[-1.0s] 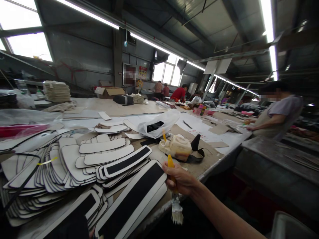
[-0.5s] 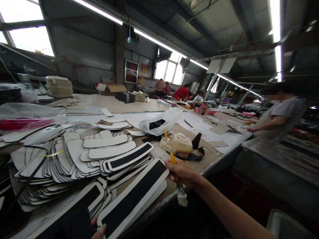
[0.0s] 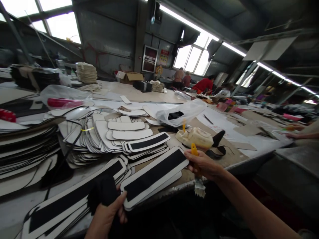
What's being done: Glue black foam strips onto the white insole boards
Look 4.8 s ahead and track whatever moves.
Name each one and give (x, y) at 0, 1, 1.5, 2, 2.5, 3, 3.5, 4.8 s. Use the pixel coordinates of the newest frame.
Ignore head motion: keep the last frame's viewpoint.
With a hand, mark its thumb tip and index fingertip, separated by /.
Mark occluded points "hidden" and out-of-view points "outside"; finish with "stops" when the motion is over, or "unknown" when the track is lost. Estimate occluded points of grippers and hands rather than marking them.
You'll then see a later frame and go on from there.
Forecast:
yellow-handled glue brush: (197, 171) (195, 177) (199, 179) (198, 181) (198, 183) (197, 184) (196, 183) (195, 189)
white insole board with black strip: (155, 177) (148, 185) (150, 186) (150, 188) (153, 189) (152, 189) (153, 188) (151, 186)
bundle of black foam strips: (103, 192) (103, 197) (104, 196) stops
left hand: (126, 191)/(122, 185) (125, 197)/(119, 190) unknown
right hand: (184, 153)/(186, 160) (181, 157)/(183, 166) (186, 158)/(186, 167) (185, 160)/(185, 168) (184, 164)/(184, 171) (184, 165)/(184, 171) (183, 165)/(186, 173) (180, 169)/(182, 177)

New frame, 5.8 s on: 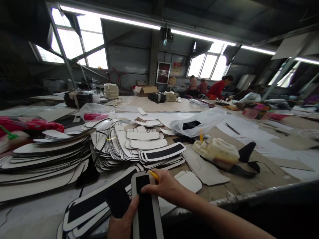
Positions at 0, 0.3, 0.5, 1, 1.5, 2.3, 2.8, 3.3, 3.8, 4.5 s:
yellow-handled glue brush: (156, 177) (154, 178) (155, 178) (154, 182) (152, 185) (161, 186) (159, 190) (155, 192) (166, 186) (165, 188)
white insole board with black strip: (147, 214) (145, 215) (145, 214) (145, 212) (144, 213) (152, 231) (153, 230) (155, 232) (152, 224) (155, 225)
bundle of black foam strips: (118, 200) (116, 203) (116, 202) (117, 202) (116, 202) (125, 202) (126, 202) (128, 201) (124, 201) (128, 203)
left hand: (137, 193)/(136, 195) (134, 195)/(134, 196) (135, 194)/(135, 195) (137, 197)/(132, 194) (135, 195)/(132, 193) (142, 200)/(141, 192) (146, 202)/(142, 191) (148, 203)/(140, 188) (143, 196)/(140, 187) (151, 205)/(136, 188)
right hand: (143, 191)/(149, 186) (144, 187)/(146, 187) (144, 187)/(145, 187) (149, 179)/(144, 174) (154, 186)/(149, 184) (160, 188)/(154, 183) (160, 190)/(154, 185) (156, 186)/(154, 186) (154, 206)/(158, 191) (152, 194)/(151, 194)

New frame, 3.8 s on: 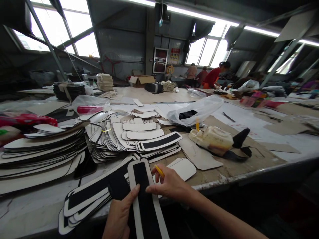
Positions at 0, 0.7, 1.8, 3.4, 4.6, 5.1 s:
yellow-handled glue brush: (161, 173) (159, 174) (161, 173) (196, 185) (195, 174) (202, 175)
white insole board with black strip: (147, 206) (149, 207) (151, 210) (151, 189) (166, 170) (163, 177)
bundle of black foam strips: (119, 188) (123, 190) (130, 198) hidden hidden (144, 191)
left hand: (138, 182)/(135, 175) (145, 190)/(132, 176) (152, 199)/(138, 185) unknown
right hand: (148, 191)/(153, 177) (146, 181)/(145, 180) (148, 178)/(147, 179) (180, 181)/(180, 184) (185, 158)/(187, 169) (185, 163)/(190, 173)

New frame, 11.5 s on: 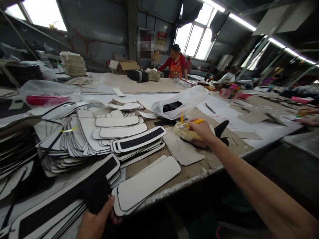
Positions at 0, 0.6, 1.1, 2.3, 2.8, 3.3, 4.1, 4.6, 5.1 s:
yellow-handled glue brush: (193, 123) (145, 183) (176, 164) (119, 202) (155, 202) (165, 181) (121, 196) (135, 194) (136, 177)
bundle of black foam strips: (95, 194) (98, 192) (99, 195) (77, 234) outside outside (96, 202) (98, 206) (98, 210)
plain white insole board: (148, 182) (144, 186) (146, 186) (155, 168) stops
single black foam strip: hidden hidden hidden outside (126, 225) (167, 207) (129, 210) (133, 209) (133, 192)
left hand: (115, 195)/(112, 215) (120, 196)/(114, 215) (119, 195)/(114, 217) (92, 236)/outside outside (110, 236)/outside (119, 201)/(117, 216) (121, 204)/(117, 224) (123, 206)/(122, 208)
right hand: (189, 122)/(190, 123) (148, 174)/(147, 176) (175, 161)/(176, 161) (91, 227)/(107, 216) (135, 191)/(145, 201) (154, 193)/(164, 196) (124, 206)/(130, 200) (139, 197)/(140, 195) (133, 186)/(140, 186)

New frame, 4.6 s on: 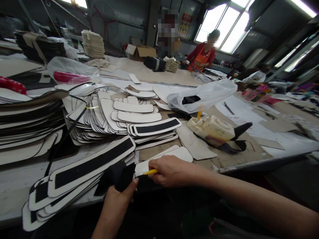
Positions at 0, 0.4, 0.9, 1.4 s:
yellow-handled glue brush: (151, 173) (150, 160) (149, 163) (149, 162)
single black foam strip: (149, 185) (147, 172) (144, 173) (146, 171)
left hand: (138, 178)/(133, 194) (139, 181)/(135, 182) (137, 178)/(136, 184) (134, 177)/(132, 197)
right hand: (156, 176)/(155, 175) (148, 166)/(153, 168) (148, 167)/(151, 167) (148, 165)/(150, 166)

